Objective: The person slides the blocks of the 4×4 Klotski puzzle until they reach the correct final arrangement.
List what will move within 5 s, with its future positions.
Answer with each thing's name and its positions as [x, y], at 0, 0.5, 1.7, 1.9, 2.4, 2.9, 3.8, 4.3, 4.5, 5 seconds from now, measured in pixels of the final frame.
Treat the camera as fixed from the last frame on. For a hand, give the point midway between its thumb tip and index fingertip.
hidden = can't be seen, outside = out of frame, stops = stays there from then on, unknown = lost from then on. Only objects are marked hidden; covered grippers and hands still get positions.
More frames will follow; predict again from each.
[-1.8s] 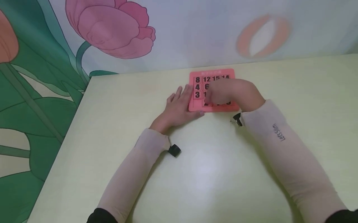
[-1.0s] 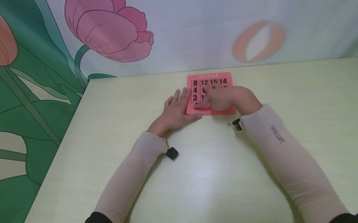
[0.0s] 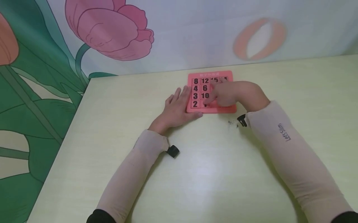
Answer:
pink number 9 tile: hidden [225, 95] [225, 95] [225, 95] [225, 95] [225, 103] stops
right hand: [208, 103] [219, 88] [220, 104] [219, 103] [221, 104] [220, 107] [213, 99] [213, 98] [211, 100] [210, 100]

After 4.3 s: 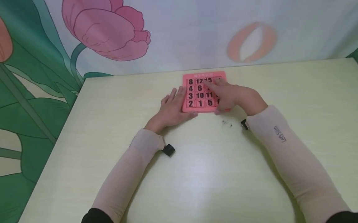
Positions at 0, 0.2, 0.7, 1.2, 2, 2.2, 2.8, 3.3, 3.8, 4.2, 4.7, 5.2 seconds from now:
pink number 15 tile: [208, 81] [208, 81] [208, 81] [209, 81] [218, 80] stops
pink number 12 tile: [199, 81] [199, 81] [199, 81] [199, 81] [200, 82] [200, 82] [206, 81] stops
pink number 8 tile: [191, 82] [191, 82] [191, 82] [191, 82] [191, 82] [191, 82] [191, 82] [191, 82] [191, 82] [192, 83] [200, 82] [200, 81]
right hand: [207, 99] [206, 100] [205, 100] [201, 98] [198, 98] [196, 100] [204, 99] [200, 97] [198, 90] [190, 91] [197, 91] [193, 96]

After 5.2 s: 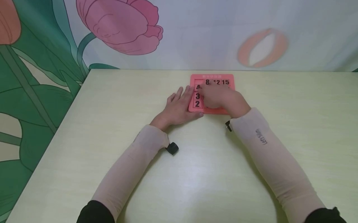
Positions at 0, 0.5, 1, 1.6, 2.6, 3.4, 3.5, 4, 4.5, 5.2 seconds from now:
pink number 2 tile: [197, 103] [197, 103] [197, 103] [197, 103] [198, 104] [198, 96] stops
pink number 1 tile: hidden hidden hidden hidden hidden hidden hidden [207, 104] [199, 104] [197, 104]
right hand: [199, 96] [200, 95] [197, 105] [197, 104] [198, 112] [198, 109] [197, 107] [208, 107] [205, 109] [207, 114]

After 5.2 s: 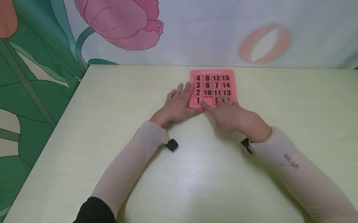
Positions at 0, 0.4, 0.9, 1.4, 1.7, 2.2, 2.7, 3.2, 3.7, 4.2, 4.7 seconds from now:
pink number 5 tile: [217, 100] [207, 100] stops
pink number 9 tile: hidden [227, 100] [227, 100] [217, 100] stops
pink number 13 tile: [227, 93] [227, 93] [227, 93] [227, 93] [226, 93] [226, 95] [226, 98] stops
pink number 14 tile: [226, 85] [226, 85] [226, 85] [226, 85] [226, 85] [226, 85] [226, 86] [226, 89] [225, 91] [225, 93] hidden
right hand: [207, 111] [202, 109] [208, 108] [201, 111] [208, 107] [212, 105] [213, 100] [215, 98] [214, 98] stops

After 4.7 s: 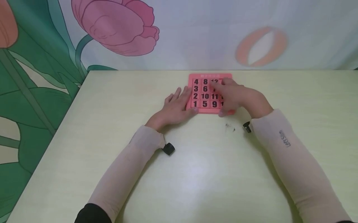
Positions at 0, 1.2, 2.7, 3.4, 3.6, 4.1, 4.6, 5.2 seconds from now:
pink number 12 tile: [215, 82] [215, 81] hidden hidden hidden hidden hidden [224, 79]
pink number 4 tile: [196, 82] [196, 82] [196, 82] [196, 82] [196, 82] [196, 81] [205, 81] [205, 80]
right hand: [211, 99] [213, 86] [205, 86] [203, 87] [205, 89] [200, 86] [201, 88] [199, 91]

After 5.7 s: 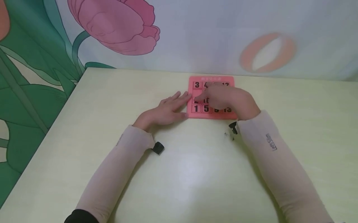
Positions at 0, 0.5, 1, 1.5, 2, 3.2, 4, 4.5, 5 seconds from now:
pink number 2 tile: [196, 100] [197, 94] stops
pink number 1 tile: [196, 108] [196, 108] [196, 108] [197, 101] stops
pink number 5 tile: [206, 109] [206, 109] [206, 109] [206, 109] [207, 108] [196, 108] stops
pink number 9 tile: [216, 110] [216, 110] [216, 110] [216, 110] [216, 110] [207, 108] stops
pink number 13 tile: [227, 110] [227, 110] [227, 110] [227, 110] [227, 110] [227, 110] [217, 108] stops
pink number 14 tile: hidden hidden hidden hidden hidden hidden [226, 100] [226, 104] [227, 109]
right hand: [201, 100] [202, 102] [199, 98] [196, 95] [204, 93] [210, 95] [221, 88] [223, 89] [220, 96]

